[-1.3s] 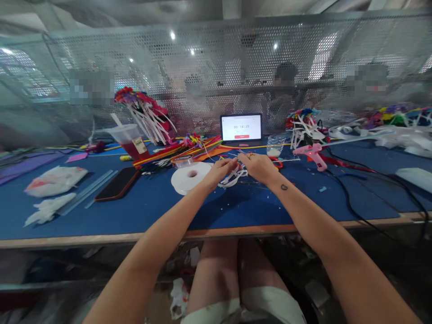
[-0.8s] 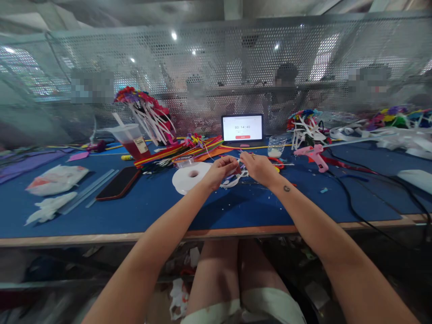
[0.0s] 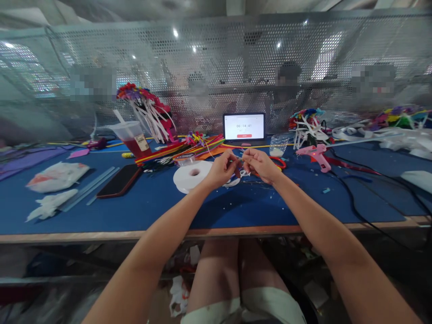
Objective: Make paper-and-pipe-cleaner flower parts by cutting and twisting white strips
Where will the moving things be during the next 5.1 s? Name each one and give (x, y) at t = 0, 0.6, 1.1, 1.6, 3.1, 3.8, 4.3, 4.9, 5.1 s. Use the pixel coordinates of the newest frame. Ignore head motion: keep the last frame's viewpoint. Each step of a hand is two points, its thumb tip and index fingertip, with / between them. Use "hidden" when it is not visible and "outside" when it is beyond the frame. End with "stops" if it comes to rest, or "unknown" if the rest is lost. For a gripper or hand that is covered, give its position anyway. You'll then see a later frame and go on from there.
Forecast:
left hand: (237, 163)/(237, 164) (237, 166)/(239, 166) (232, 168)/(235, 169) (224, 164)/(233, 161) (236, 167)/(239, 168) (237, 166)/(236, 164) (244, 161)/(241, 164) (241, 161)/(241, 163) (237, 160)/(240, 162)
right hand: (240, 156)/(245, 160) (241, 167)/(248, 171) (238, 177)/(243, 178) (241, 170)/(241, 172) (242, 157)/(245, 162) (241, 158)/(247, 160) (241, 159)/(246, 162) stops

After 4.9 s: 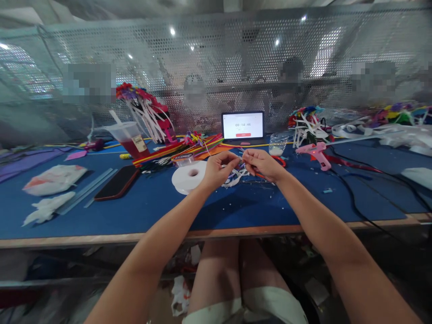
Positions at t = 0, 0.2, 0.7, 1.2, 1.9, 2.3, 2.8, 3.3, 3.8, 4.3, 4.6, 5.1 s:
left hand: (240, 161)/(240, 164) (236, 161)/(239, 162) (236, 160)/(238, 160) (233, 158)/(235, 158) (236, 159)/(234, 163) (236, 158)/(237, 160) (237, 157)/(235, 162) (233, 156)/(234, 157) (238, 159)/(239, 160) (236, 158)/(237, 157) stops

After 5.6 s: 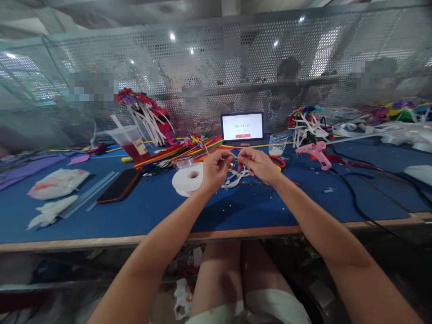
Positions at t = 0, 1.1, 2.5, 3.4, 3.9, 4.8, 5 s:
right hand: (237, 158)/(239, 163) (237, 158)/(240, 162) (239, 158)/(240, 164) (238, 158)/(244, 168) (241, 157)/(242, 163) (240, 160)/(245, 171) (238, 161)/(241, 163)

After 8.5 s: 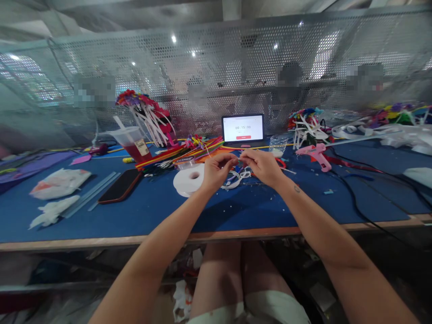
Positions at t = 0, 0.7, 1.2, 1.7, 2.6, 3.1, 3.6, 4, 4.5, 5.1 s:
right hand: (242, 159)/(242, 164) (240, 162)/(243, 165) (240, 160)/(245, 169) (242, 160)/(244, 168) (242, 159)/(246, 168) (239, 163)/(243, 166) (242, 160)/(248, 171) (239, 164)/(243, 170) (240, 163)/(244, 174) (240, 163)/(243, 170)

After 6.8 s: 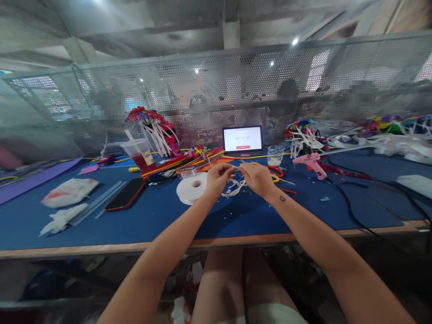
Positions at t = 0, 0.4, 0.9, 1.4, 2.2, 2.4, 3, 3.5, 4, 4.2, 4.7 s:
left hand: (236, 169)/(233, 169) (237, 171)/(235, 171) (237, 171)/(235, 169) (237, 171)/(236, 171) (236, 170)/(234, 168) (236, 171)/(234, 168) (233, 168)/(232, 162) (228, 162)/(231, 165) (231, 165)/(232, 171) (229, 168)/(231, 160) (235, 169)/(232, 169)
right hand: (240, 169)/(239, 173) (239, 171)/(239, 173) (239, 169)/(241, 177) (238, 170)/(241, 180) (238, 167)/(241, 177) (238, 168)/(242, 178) (236, 172)/(236, 180) (246, 162)/(246, 166) (243, 169)/(241, 173) (242, 169)/(241, 171) (240, 173)/(238, 176)

